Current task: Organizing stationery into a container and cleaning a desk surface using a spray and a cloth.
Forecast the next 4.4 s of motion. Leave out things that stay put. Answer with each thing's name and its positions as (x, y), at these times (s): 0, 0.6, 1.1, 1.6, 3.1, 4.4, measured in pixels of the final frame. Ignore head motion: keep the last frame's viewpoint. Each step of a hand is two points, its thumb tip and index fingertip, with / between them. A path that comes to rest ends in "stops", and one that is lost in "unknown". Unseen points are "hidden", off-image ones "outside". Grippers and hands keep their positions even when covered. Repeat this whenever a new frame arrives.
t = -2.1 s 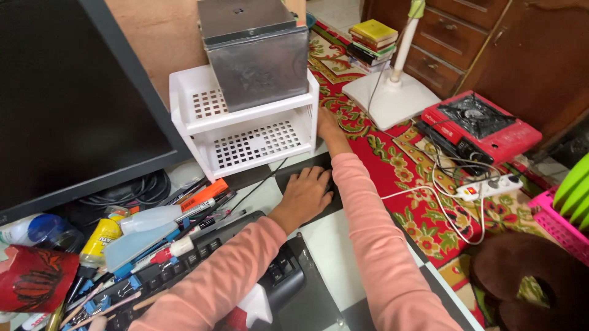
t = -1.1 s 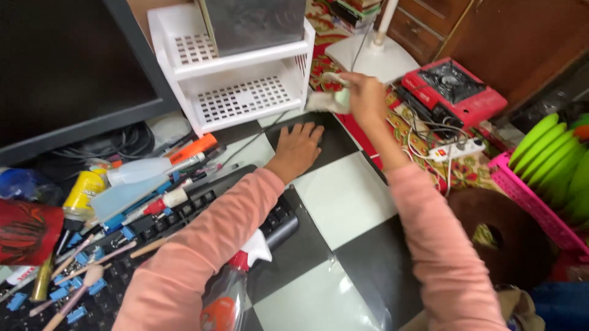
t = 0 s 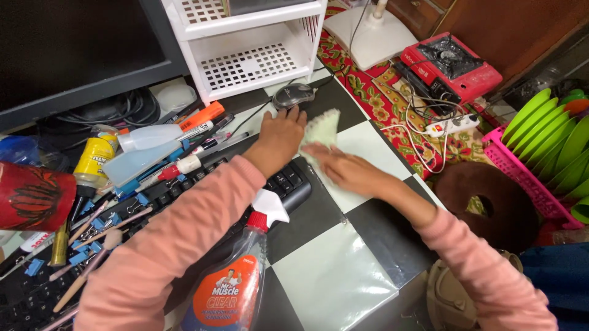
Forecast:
pale green and white cleaning cloth: (320, 134) (327, 132) (358, 121) (353, 115) (381, 158) (383, 222)
left hand: (293, 139)/(302, 112) (311, 168)/(327, 150) (332, 148)/(339, 133) (324, 140)/(326, 132) (335, 215)/(344, 188) (339, 219)/(347, 185)
right hand: (327, 169)/(306, 150) (337, 171)/(325, 166) (359, 152)/(353, 127) (358, 153)/(345, 125) (387, 193)/(391, 162) (402, 267)/(388, 232)

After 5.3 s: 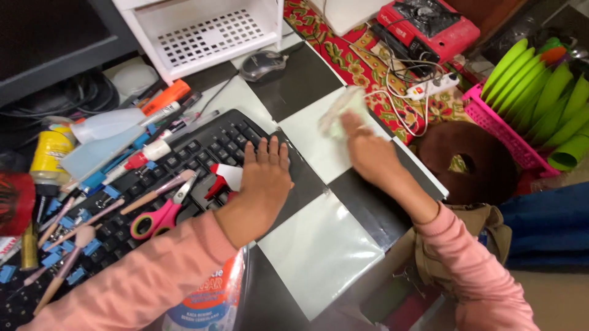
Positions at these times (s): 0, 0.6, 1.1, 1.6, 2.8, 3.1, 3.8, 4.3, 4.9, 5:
pale green and white cleaning cloth: (342, 112) (309, 80) (336, 104) (263, 96) (307, 125) (345, 172) (367, 175) (365, 187) stops
Mr Muscle spray bottle: (212, 280) (212, 280) (212, 280) (212, 280) (212, 280) (212, 280) (212, 280) (215, 280) (217, 262) (206, 257)
left hand: (288, 183)/(282, 146) (276, 178)/(283, 145) (275, 181)/(281, 145) (274, 180)/(280, 145) (283, 183)/(279, 145) (300, 178)/(294, 146) (308, 177)/(306, 153) (241, 196)/(223, 187) (244, 205)/(216, 197) (223, 194)/(197, 188)
right hand: (357, 138)/(349, 117) (315, 105)/(306, 87) (328, 121)/(327, 106) (281, 126)/(257, 112) (329, 161)/(298, 149) (355, 158)/(338, 152) (323, 191)/(319, 155) (263, 230)/(265, 230) (239, 225)/(233, 214) (227, 217)/(221, 198)

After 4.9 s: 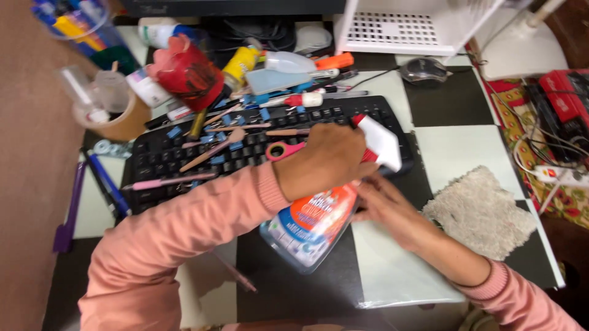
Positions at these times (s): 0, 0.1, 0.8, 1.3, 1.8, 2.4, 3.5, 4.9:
Mr Muscle spray bottle: (320, 204) (322, 194) (76, 194) outside outside outside (2, 186) (30, 186)
blue pen: (109, 184) (109, 184) (109, 184) (109, 184) (109, 184) (86, 207) (126, 99) (285, 123)
purple pen: (70, 208) (70, 208) hidden hidden hidden hidden (112, 88) (275, 117)
black pen: (99, 184) (99, 184) hidden hidden hidden hidden (113, 119) hidden
left hand: (373, 168)/(349, 151) (373, 147)/(349, 134) (58, 198)/(12, 150) outside outside outside (27, 187)/outside (244, 117)/(256, 75)
right hand: (361, 181)/(348, 173) (360, 169)/(351, 154) (140, 130)/(127, 106) (44, 212)/(19, 199) (75, 181)/(51, 185) (69, 174)/(59, 169) (117, 129)/(122, 118) (263, 144)/(274, 159)

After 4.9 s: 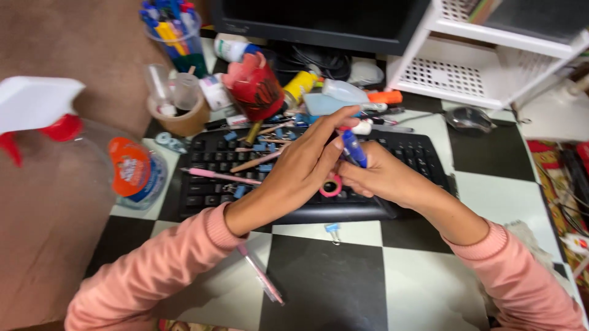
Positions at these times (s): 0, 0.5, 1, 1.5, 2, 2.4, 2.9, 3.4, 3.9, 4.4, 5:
clear plastic cup of pens: (177, 39) (177, 39) (177, 39) (186, 23) outside outside (340, 129) (346, 149) (345, 156) (352, 157) (355, 163)
blue pen: (354, 150) (254, 48) (197, 27) (185, 24) outside outside (478, 109) (539, 101) (435, 135) (432, 122) (474, 123)
purple pen: (346, 143) (268, 53) (194, 26) (184, 35) outside outside (434, 95) (480, 111) (404, 135) hidden hidden
black pen: hidden hidden hidden (230, 26) (248, 3) (305, 28) (393, 67) (508, 118) (488, 132) (470, 145) (470, 145)
left hand: (339, 139)/(354, 106) (247, 88)/(233, 78) (213, 81)/(198, 67) (216, 81)/(198, 65) (221, 75)/(188, 32) (247, 64)/outside (351, 164)/(342, 110) (355, 187)/(342, 131) (354, 189)/(343, 137) (360, 193)/(345, 132) (361, 196)/(344, 136)
right hand: (334, 165)/(340, 180) (262, 72)/(270, 78) (212, 39)/(195, 16) (191, 25)/(183, 20) (221, 7)/outside (307, 15)/outside (405, 117)/(406, 108) (500, 72)/(468, 105) (411, 152)/(410, 137) (407, 141)/(408, 129) (433, 131)/(430, 136)

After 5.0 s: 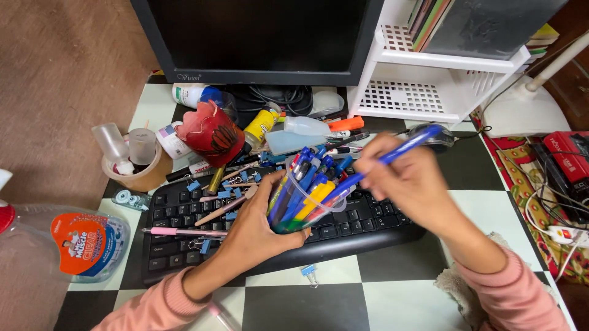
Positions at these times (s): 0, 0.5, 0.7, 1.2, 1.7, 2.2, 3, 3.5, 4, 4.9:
clear plastic cup of pens: (306, 195) (306, 195) (298, 193) (297, 186) (298, 187) (300, 191) (300, 192) (295, 194) (299, 197) (286, 195)
blue pen: (382, 163) (353, 168) (326, 189) hidden hidden hidden hidden hidden hidden hidden
purple pen: hidden hidden hidden (359, 176) (358, 155) (399, 131) (355, 162) (327, 182) (335, 185) (304, 197)
right hand: (365, 162)/(365, 166) (372, 148)/(367, 130) (334, 190)/(320, 154) (373, 176)/(366, 168) (371, 164)/(371, 155) (393, 140)/(383, 143) (379, 155)/(398, 121) (347, 181)/(355, 163) (357, 167)/(361, 164) (330, 200)/(327, 186)

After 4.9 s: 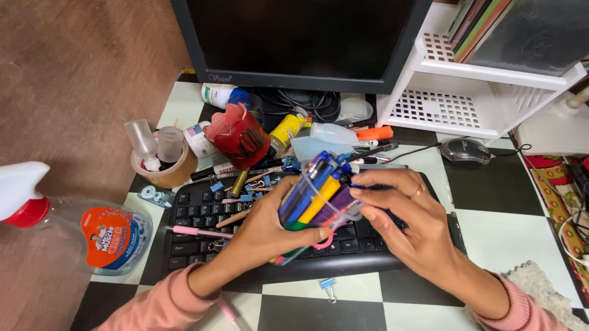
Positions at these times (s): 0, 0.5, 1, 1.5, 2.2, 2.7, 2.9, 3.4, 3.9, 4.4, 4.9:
clear plastic cup of pens: (316, 200) (308, 181) (309, 182) (314, 185) (309, 185) (320, 195) (321, 198) (322, 198) (313, 187) (301, 180) (217, 162)
black pen: (425, 204) (425, 204) hidden hidden (407, 195) (471, 181) (454, 190) (406, 210) (341, 203) hidden hidden
left hand: (327, 238)/(314, 186) (319, 216)/(305, 175) (320, 218)/(305, 175) (321, 222)/(307, 178) (319, 220)/(304, 179) (326, 233)/(307, 178) (326, 236)/(308, 179) (329, 239)/(310, 176) (323, 229)/(301, 168) (311, 218)/(287, 161) (242, 196)/(210, 149)
right hand: (362, 209)/(361, 196) (380, 209)/(374, 193) (368, 206)/(364, 199) (362, 215)/(355, 203) (399, 205)/(411, 194) (442, 183)/(437, 175) (412, 197)/(403, 181) (374, 211)/(361, 205) (370, 202)/(366, 155) (331, 237)/(328, 170) (340, 187)/(329, 180)

